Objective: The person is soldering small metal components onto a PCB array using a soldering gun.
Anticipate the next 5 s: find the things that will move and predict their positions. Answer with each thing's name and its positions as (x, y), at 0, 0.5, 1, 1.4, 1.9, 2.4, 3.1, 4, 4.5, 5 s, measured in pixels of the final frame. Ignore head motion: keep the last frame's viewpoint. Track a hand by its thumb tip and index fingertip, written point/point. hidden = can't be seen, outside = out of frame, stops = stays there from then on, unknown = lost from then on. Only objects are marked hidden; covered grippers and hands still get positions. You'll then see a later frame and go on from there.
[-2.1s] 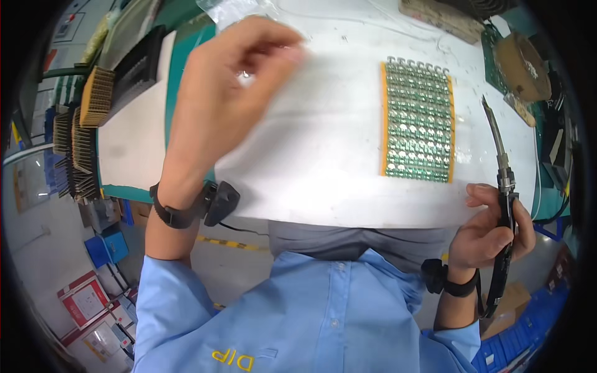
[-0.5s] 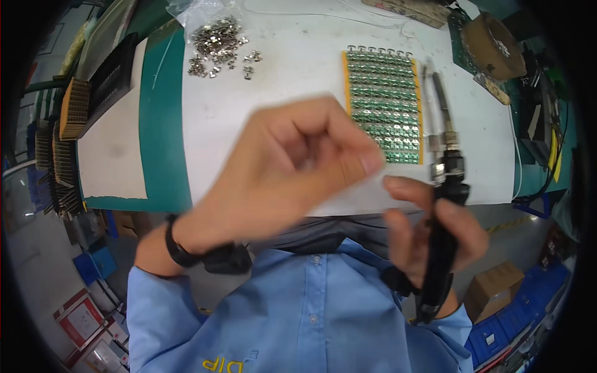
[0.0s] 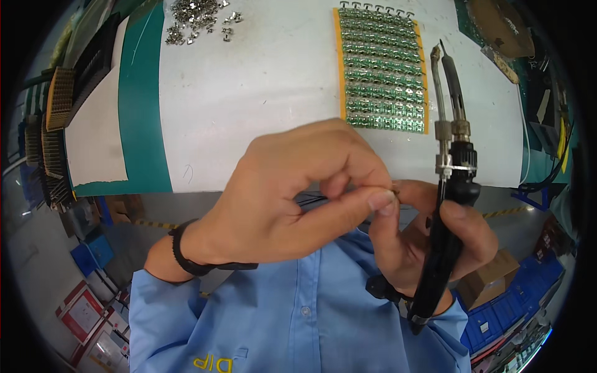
black soldering gun: (459, 182) (498, 193) (483, 221) (447, 210) (445, 203) (445, 204) (446, 204) (462, 205) (498, 124) (485, 123)
left hand: (367, 208)/(367, 190) (380, 110)/(366, 104) (363, 137)/(358, 129) (355, 137)/(351, 127) (347, 140)/(347, 128) (347, 140)/(350, 126) (351, 141)/(358, 125) (358, 132)/(374, 111) (269, 42)/(272, 20) (229, 37)/(224, 32)
right hand: (380, 215)/(432, 202) (477, 275)/(513, 206) (473, 313)/(498, 238) (435, 288)/(459, 218) (418, 293)/(462, 206) (443, 284)/(460, 212) (448, 274)/(465, 210) (467, 279)/(486, 211) (502, 177)/(512, 121) (469, 161)/(490, 125)

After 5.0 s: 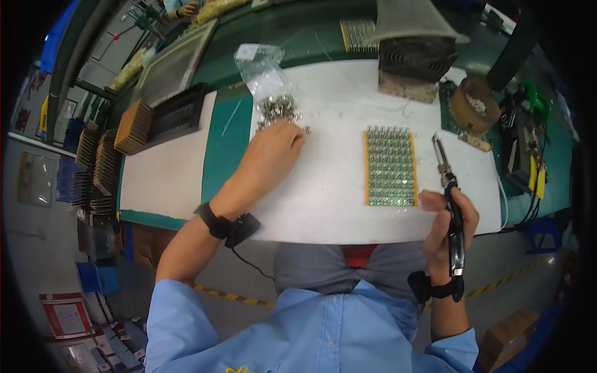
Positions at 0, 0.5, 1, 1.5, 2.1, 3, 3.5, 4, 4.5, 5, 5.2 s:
black soldering gun: (451, 188) (445, 188) (449, 191) (442, 196) (418, 211) (418, 234) (439, 236) (455, 223) (465, 246) (443, 247) (435, 247)
small metal component: hidden hidden (330, 164) (355, 182) (389, 207) (386, 241) (406, 252) hidden hidden hidden hidden
left hand: (299, 140)/(296, 136) (296, 143)/(293, 137) (298, 149)/(301, 142) (337, 167)/(333, 164) (378, 216)/(386, 208) (378, 241)/(374, 239) (392, 251)/(393, 248) (391, 201)/(388, 195) (390, 199)/(385, 197) (385, 213)/(382, 208) (383, 215)/(381, 209)
right hand: (441, 214)/(456, 189) (435, 215)/(449, 190) (436, 224)/(452, 193) (428, 229)/(442, 202) (387, 220)/(409, 224) (381, 248)/(399, 243) (401, 262)/(434, 251) (437, 252)/(465, 227) (465, 299)/(474, 253) (450, 297)/(453, 248) (439, 294)/(442, 248)

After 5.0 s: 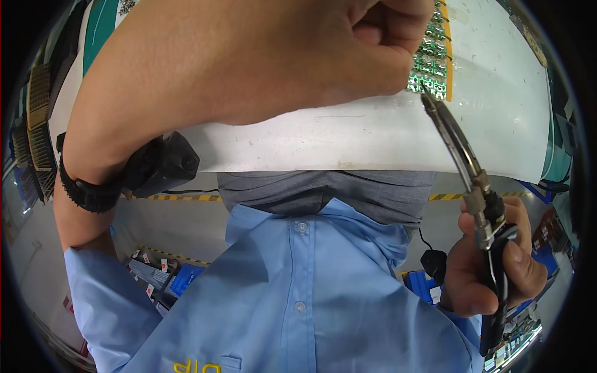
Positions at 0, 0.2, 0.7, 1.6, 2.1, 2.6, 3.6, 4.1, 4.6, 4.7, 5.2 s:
black soldering gun: (491, 216) (480, 215) (477, 209) (478, 212) (477, 214) (477, 212) (478, 210) (472, 215) (503, 218) (524, 204) (547, 140)
left hand: (377, 101)/(371, 88) (372, 105)/(368, 92) (374, 106)/(373, 92) (345, 109)/(347, 93) (336, 108)/(342, 89) (345, 104)/(355, 84) (340, 112)/(355, 85) (342, 110)/(361, 81) (364, 93)/(384, 58) (365, 95)/(390, 60) (361, 106)/(380, 67)
right hand: (469, 323)/(514, 244) (457, 316)/(499, 237) (447, 315)/(491, 229) (458, 314)/(510, 233) (456, 317)/(509, 236) (459, 314)/(510, 236) (459, 308)/(508, 235) (444, 316)/(504, 239) (497, 314)/(531, 238) (531, 293)/(548, 206) (552, 244)/(565, 157)

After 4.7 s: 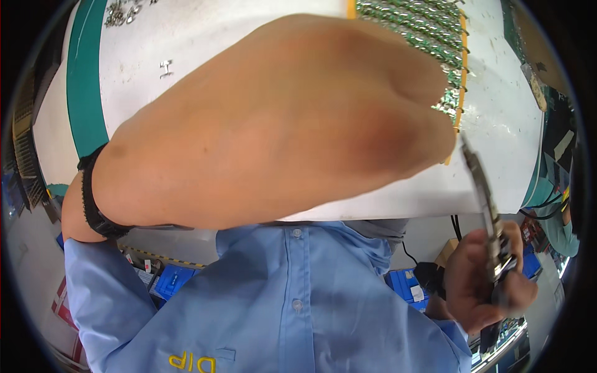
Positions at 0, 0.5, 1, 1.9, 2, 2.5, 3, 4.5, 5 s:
black soldering gun: (499, 252) (530, 201) (530, 195) (534, 172) (526, 196) (442, 242) (465, 232) (478, 270) (466, 252)
small metal component: (166, 68) (166, 68) hidden hidden hidden (353, 204) (368, 208) hidden hidden
left hand: (381, 162)/(414, 139) (378, 174)/(402, 139) (348, 96)/(368, 47) (174, 49)/(174, 42) (177, 54)/(181, 42) (343, 226)/(343, 160) (328, 211)/(341, 178) (459, 157)/(444, 145) (408, 169)/(397, 155)
right hand: (497, 320)/(520, 256) (518, 285)/(544, 215) (523, 235)/(534, 195) (506, 206)/(525, 161) (487, 226)/(512, 191) (351, 234)/(407, 277) (375, 232)/(440, 282) (452, 342)/(491, 294) (415, 315)/(478, 277)

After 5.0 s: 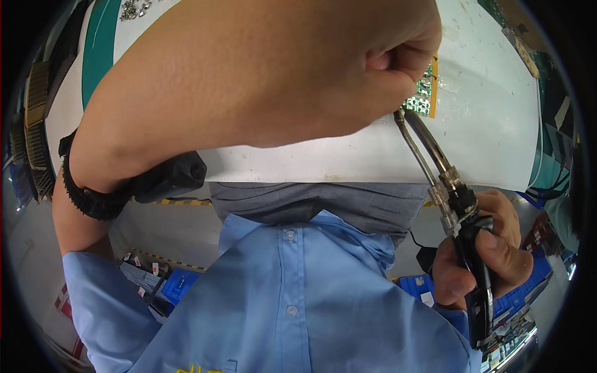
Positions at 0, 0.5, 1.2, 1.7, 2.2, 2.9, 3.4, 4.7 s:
black soldering gun: (465, 213) (465, 213) (467, 214) (467, 215) (468, 214) (492, 228) (535, 143) (531, 131)
left hand: (383, 122)/(369, 107) (371, 119)/(363, 105) (380, 107)/(375, 90) (378, 110)/(378, 91) (381, 113)/(384, 93) (384, 107)/(395, 85) (336, 45)/(353, 3) outside
right hand: (414, 297)/(481, 235) (416, 310)/(492, 230) (437, 312)/(487, 234) (459, 314)/(491, 239) (457, 311)/(492, 237) (478, 323)/(518, 246) (547, 194)/(547, 147) (524, 192)/(538, 129)

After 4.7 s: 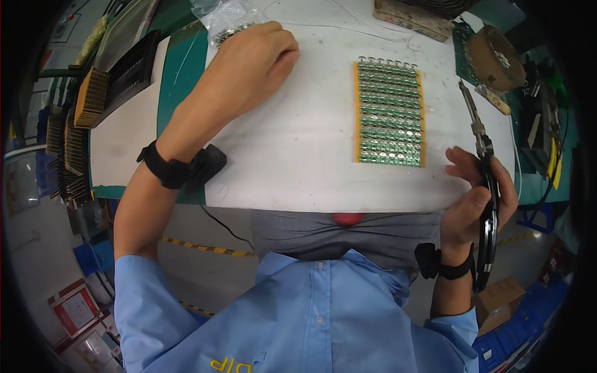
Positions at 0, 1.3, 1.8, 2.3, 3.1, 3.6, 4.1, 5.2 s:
black soldering gun: (486, 159) (490, 199) (473, 231) (469, 232) (453, 223) (453, 222) (453, 223) (477, 229)
left hand: (294, 54)/(288, 50) (411, 150)/(406, 143) (412, 152)/(402, 143) (407, 168)/(402, 157) (419, 169)/(419, 157) (397, 170)/(399, 157) (392, 175)/(395, 159) (396, 177)/(405, 158)
right hand: (483, 196)/(496, 155) (465, 246)/(500, 214) (476, 304)/(492, 239) (469, 297)/(481, 240) (448, 283)/(464, 228) (431, 303)/(466, 224) (433, 299)/(465, 225) (485, 286)/(495, 232)

